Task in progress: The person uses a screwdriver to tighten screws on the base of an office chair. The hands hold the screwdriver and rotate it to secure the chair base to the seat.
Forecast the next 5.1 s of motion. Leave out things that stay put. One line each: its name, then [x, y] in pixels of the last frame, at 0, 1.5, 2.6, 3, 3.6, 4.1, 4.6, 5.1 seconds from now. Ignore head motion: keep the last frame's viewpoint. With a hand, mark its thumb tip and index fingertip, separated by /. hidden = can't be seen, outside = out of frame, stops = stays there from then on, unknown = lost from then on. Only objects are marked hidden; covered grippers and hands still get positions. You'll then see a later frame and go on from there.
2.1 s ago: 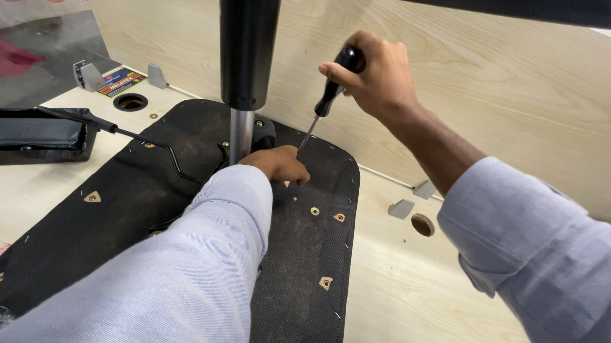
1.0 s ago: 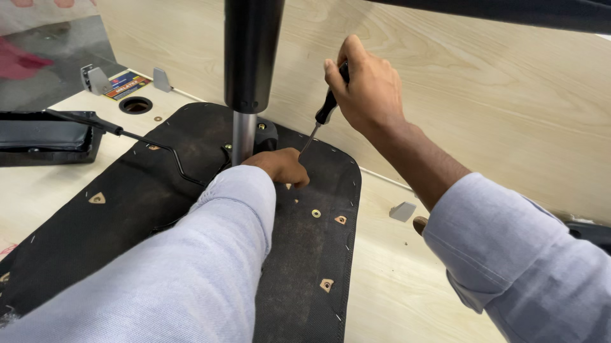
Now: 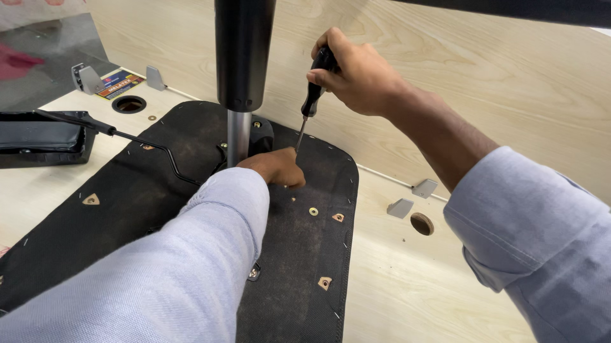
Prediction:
black-handled screwdriver: [313, 95] [333, 88] [335, 100] [324, 100] [329, 90] [348, 88] [336, 86] [328, 86]
left hand: [290, 189]/[289, 160] [360, 87]/[346, 91] [289, 170]/[293, 159] [287, 175]/[293, 161] [354, 86]/[343, 85] [364, 95]/[358, 103] [353, 93]/[345, 100] [342, 94]/[337, 103]
right hand: [311, 71]/[323, 56] [338, 73]/[334, 61] [345, 78]/[346, 67] [333, 81]/[328, 64] [322, 81]/[340, 64] [333, 81]/[366, 74] [323, 91]/[347, 70] [313, 95]/[336, 72]

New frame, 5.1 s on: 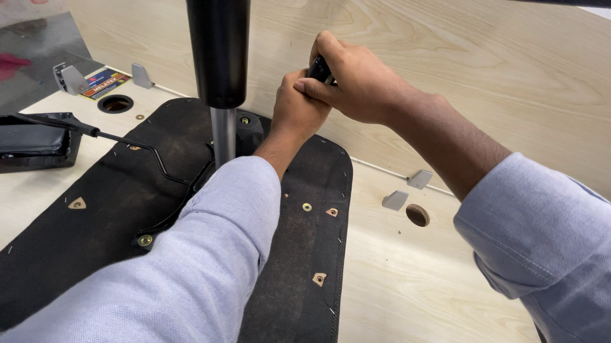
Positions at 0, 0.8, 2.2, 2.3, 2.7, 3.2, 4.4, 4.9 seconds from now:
black-handled screwdriver: [314, 79] [314, 79] [301, 88] [300, 88] [288, 84] [296, 82] [303, 81] [302, 84]
left hand: [330, 86]/[325, 96] [333, 83]/[327, 93] [331, 87]/[304, 73] [334, 83]/[305, 80] [314, 73]/[308, 89] [330, 77]/[300, 69] [327, 68]/[318, 82] [325, 74]/[301, 59]
right hand: [299, 88]/[321, 64] [298, 88]/[320, 62] [290, 62]/[319, 62] [290, 63]/[317, 62] [275, 59]/[286, 41] [286, 57]/[300, 50] [288, 58]/[308, 45] [289, 59]/[313, 53]

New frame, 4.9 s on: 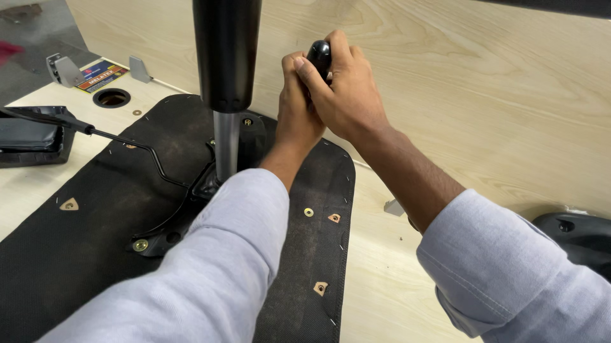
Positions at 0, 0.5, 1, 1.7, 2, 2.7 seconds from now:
black-handled screwdriver: [309, 88] [309, 84] [304, 87] [293, 84] [302, 85] [309, 94]
left hand: [334, 77]/[309, 61] [332, 64]/[328, 80] [332, 82]/[304, 71] [321, 75]/[319, 85] [332, 81]/[323, 95] [310, 170]/[283, 140]
right hand: [298, 62]/[322, 56] [293, 60]/[321, 57] [288, 64]/[315, 64] [313, 84]/[327, 31] [309, 67]/[308, 18] [299, 65]/[327, 38]

